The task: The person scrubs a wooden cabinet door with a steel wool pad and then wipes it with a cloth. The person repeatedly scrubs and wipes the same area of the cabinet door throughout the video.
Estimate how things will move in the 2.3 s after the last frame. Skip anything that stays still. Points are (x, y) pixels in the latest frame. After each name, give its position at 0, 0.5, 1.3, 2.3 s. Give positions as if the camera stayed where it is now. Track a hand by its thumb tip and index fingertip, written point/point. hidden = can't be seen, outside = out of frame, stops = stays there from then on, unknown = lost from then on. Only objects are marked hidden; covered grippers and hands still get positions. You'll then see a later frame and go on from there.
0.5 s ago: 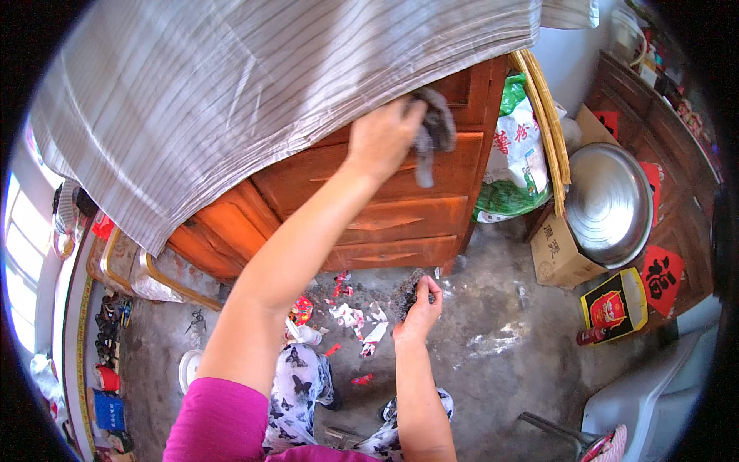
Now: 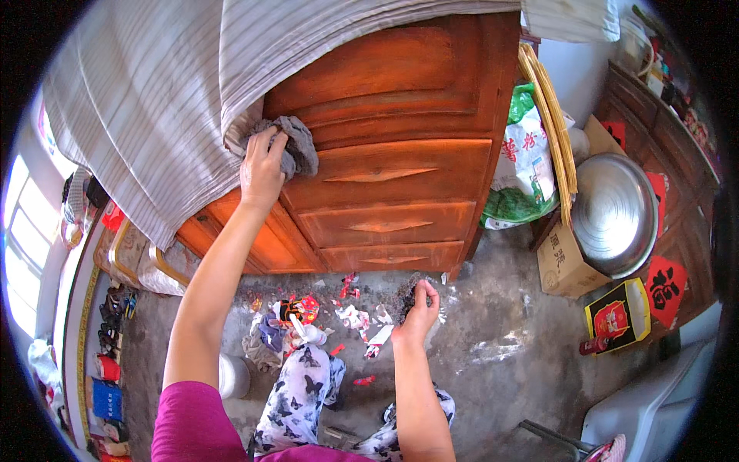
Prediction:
gray cleaning cloth: (291, 144) (392, 134) (481, 73) (489, 135)
steel wool pad: (408, 299) (396, 296) (408, 292) (425, 294)
left hand: (270, 161)/(284, 135) (368, 135)/(386, 109) (458, 64)/(466, 40) (500, 118)/(503, 113)
right hand: (421, 282)/(422, 283) (409, 279)/(411, 281) (424, 277)/(425, 278) (442, 280)/(442, 282)

